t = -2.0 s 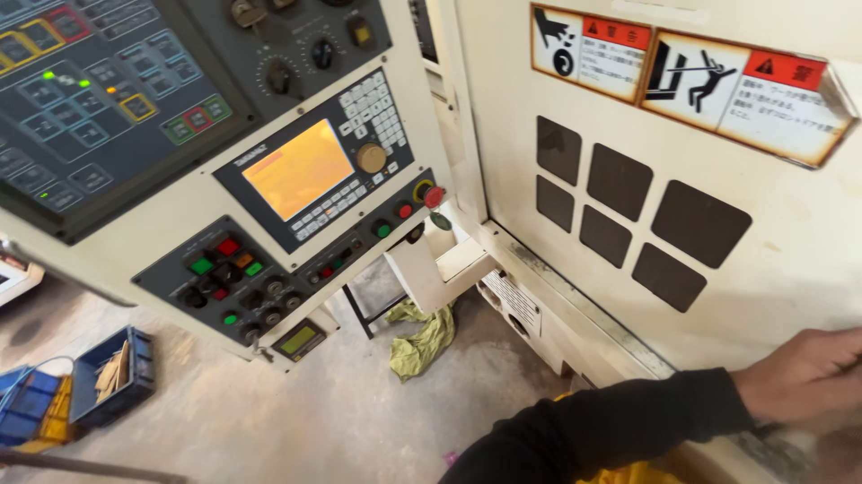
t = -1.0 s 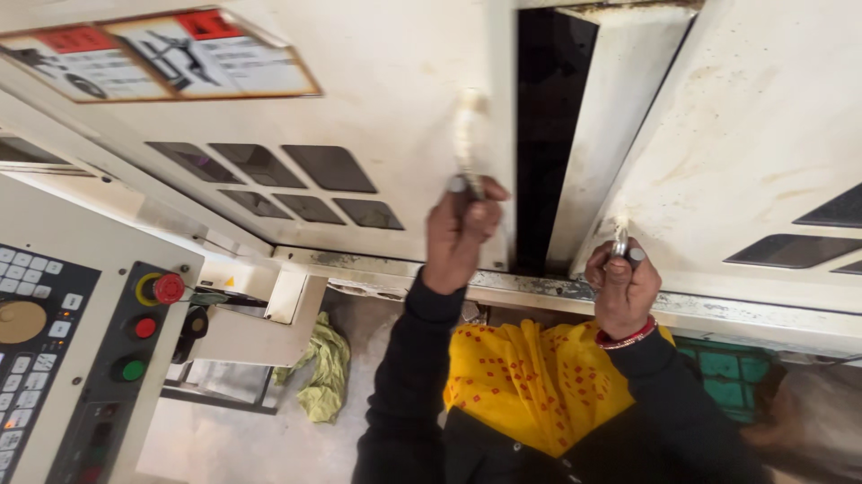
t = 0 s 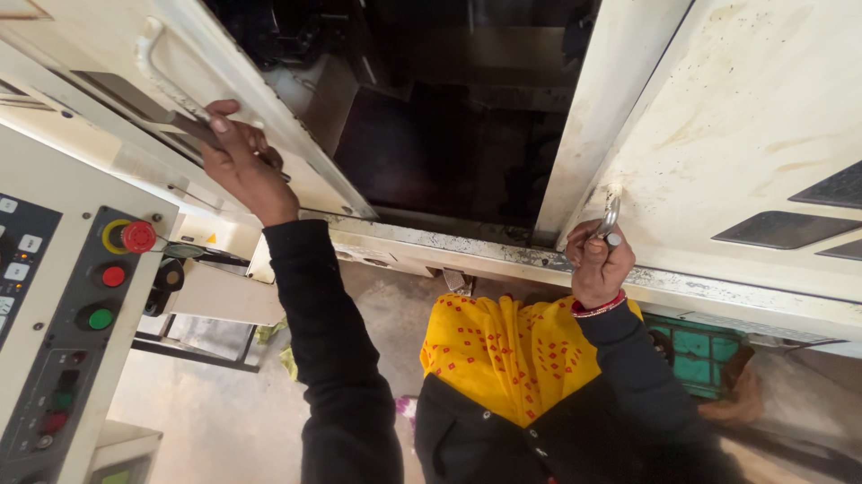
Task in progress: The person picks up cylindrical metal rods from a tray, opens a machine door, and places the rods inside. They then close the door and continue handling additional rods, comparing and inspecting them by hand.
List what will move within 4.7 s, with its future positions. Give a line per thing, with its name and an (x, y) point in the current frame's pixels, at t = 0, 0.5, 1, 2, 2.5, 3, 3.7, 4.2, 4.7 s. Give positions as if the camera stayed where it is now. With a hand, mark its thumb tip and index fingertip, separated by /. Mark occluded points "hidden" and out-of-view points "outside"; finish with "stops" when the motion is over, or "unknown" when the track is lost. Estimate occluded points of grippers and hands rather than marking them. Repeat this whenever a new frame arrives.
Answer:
cream sliding door with warning labels: (141, 74) (135, 87) (144, 110) (229, 130) (229, 130) (229, 130) (194, 73) outside outside
cream sliding door with chrome handle: (761, 108) (761, 108) (761, 108) (761, 108) (761, 108) (761, 108) (761, 108) (715, 57) (704, 96)
dull grey metal rod: (218, 141) (197, 139) (210, 165) (144, 341) (120, 365) (137, 265) (168, 81) (130, 24) (44, 92)
dull grey metal rod: (612, 241) (611, 242) (615, 258) (618, 191) (609, 190) (603, 193) (602, 192) (569, 138) (530, 207)
left hand: (209, 114)/(233, 107) (193, 117)/(214, 107) (208, 144)/(226, 130) (155, 344)/(114, 338) (122, 367)/(92, 372) (203, 354)/(198, 362) (171, 78)/(170, 59) (131, 3)/(161, 21) (41, 63)/(76, 67)
right hand: (596, 243)/(577, 235) (595, 246)/(578, 237) (600, 262)/(580, 254) (604, 183)/(584, 200) (603, 184)/(595, 206) (589, 198)/(569, 203) (587, 195)/(572, 191) (555, 138)/(540, 142) (512, 205)/(501, 208)

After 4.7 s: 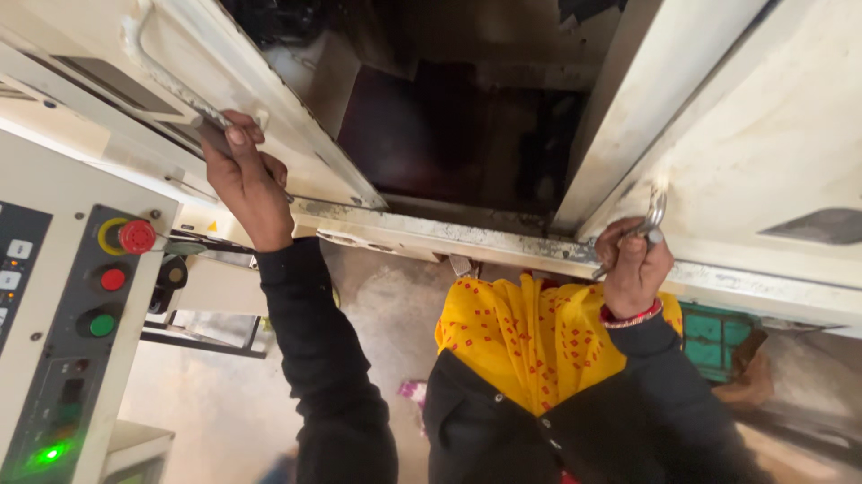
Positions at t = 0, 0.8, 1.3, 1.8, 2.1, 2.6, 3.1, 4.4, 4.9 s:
cream sliding door with warning labels: (135, 70) (146, 71) (138, 87) (178, 121) (207, 125) (225, 127) (233, 125) (234, 124) (244, 132)
cream sliding door with chrome handle: (788, 128) (823, 128) (834, 143) outside stops
dull grey metal rod: (226, 148) (251, 151) (237, 174) (213, 199) (233, 201) (251, 201) (270, 204) (288, 203) (283, 210)
dull grey metal rod: (649, 239) (688, 248) (694, 272) (686, 298) (706, 301) (718, 296) (728, 295) (731, 290) (718, 295)
left hand: (230, 124)/(246, 121) (244, 127)/(261, 120) (229, 154)/(245, 142) (203, 177)/(193, 154) (221, 179)/(221, 157) (240, 180)/(245, 161) (260, 182)/(266, 167) (279, 182)/(286, 167) (274, 191)/(279, 171)
right hand: (638, 240)/(613, 236) (675, 252)/(645, 239) (679, 280)/(652, 266) (672, 303)/(642, 289) (692, 304)/(658, 292) (703, 302)/(670, 289) (715, 300)/(680, 287) (721, 296)/(685, 282) (705, 301)/(672, 286)

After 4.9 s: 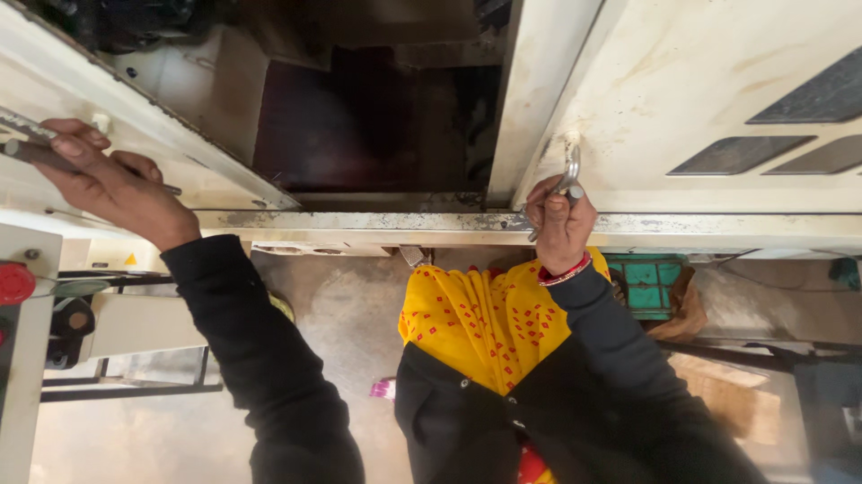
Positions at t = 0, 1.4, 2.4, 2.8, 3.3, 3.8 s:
cream sliding door with warning labels: (57, 97) (74, 104) (85, 114) (92, 113) (109, 124) (115, 123)
dull grey metal rod: (88, 168) (100, 176) (102, 184) (107, 185) stops
left hand: (61, 143)/(75, 123) (75, 152)/(85, 135) (82, 161)/(72, 138) (86, 163)/(91, 144) (76, 164)/(111, 169) (84, 168)/(115, 173)

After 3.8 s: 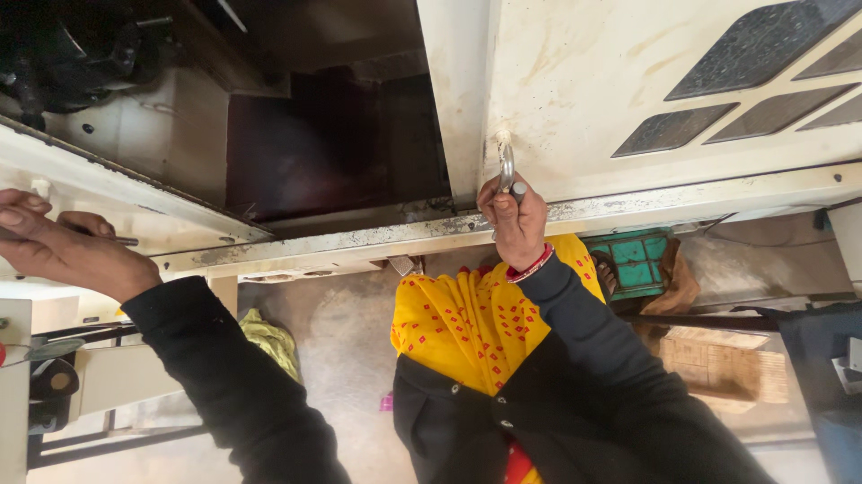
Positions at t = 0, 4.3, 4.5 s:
cream sliding door with warning labels: (38, 167) hidden (84, 256)
cream sliding door with chrome handle: (637, 59) outside outside
right hand: (502, 196)/(486, 198) (835, 200)/(841, 175) outside

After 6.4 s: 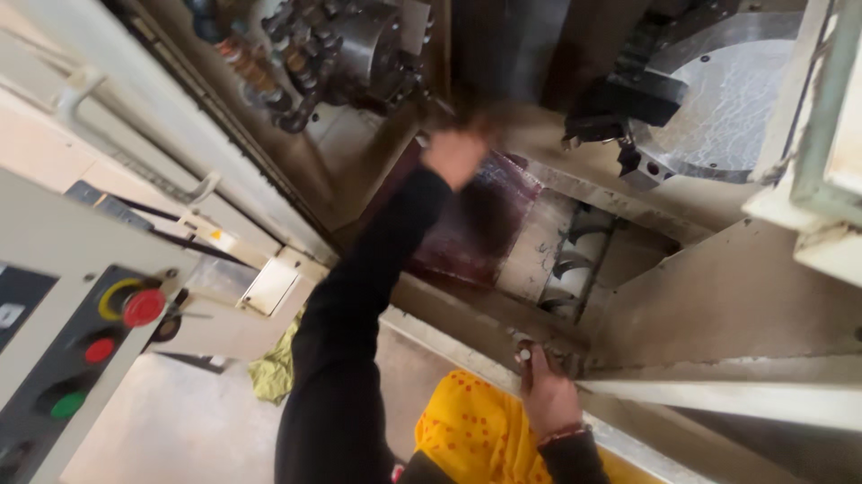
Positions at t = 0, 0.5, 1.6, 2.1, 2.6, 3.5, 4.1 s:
dull grey metal rod: (451, 145) (436, 290) (415, 283) (385, 287) (382, 290) (372, 305) outside
dull grey metal rod: (524, 358) (543, 339) (410, 85) hidden hidden (376, 133) hidden
shiny machined metal rod: (444, 110) (454, 288) (422, 278) (394, 281) (389, 283) (366, 303) outside
left hand: (478, 144)/(499, 125) (451, 298)/(455, 274) (423, 286)/(418, 269) (392, 292)/(389, 272) (387, 296)/(383, 276) (382, 303)/(376, 286) outside
right hand: (525, 363)/(525, 348) (527, 321)/(550, 304) (413, 43)/(463, 46) (377, 80)/(406, 89) unknown

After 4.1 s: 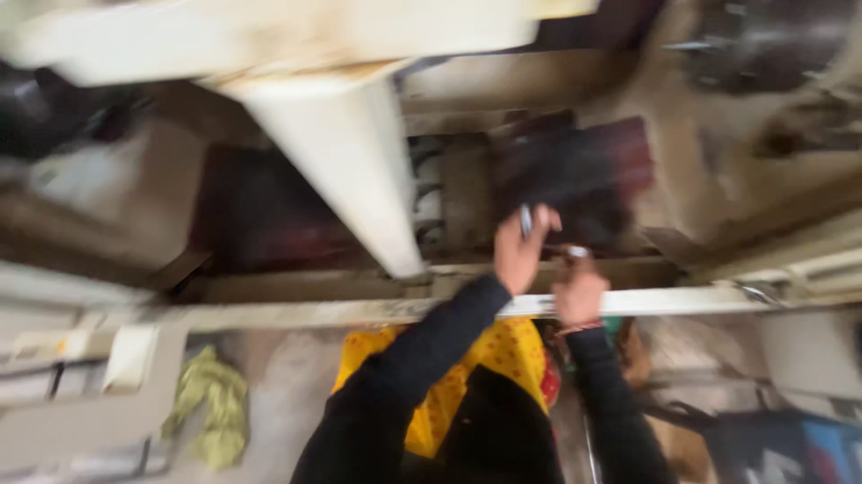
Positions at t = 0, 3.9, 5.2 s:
dull grey metal rod: (576, 261) hidden (643, 84)
shiny machined metal rod: (525, 222) (461, 281) (308, 338)
shiny machined metal rod: (687, 46) (453, 287) (289, 372)
left hand: (547, 208)/(556, 220) (457, 295)/(461, 278) (320, 344)/(325, 331)
right hand: (555, 259)/(566, 243) (591, 61)/(614, 8) (495, 340)/(529, 329)

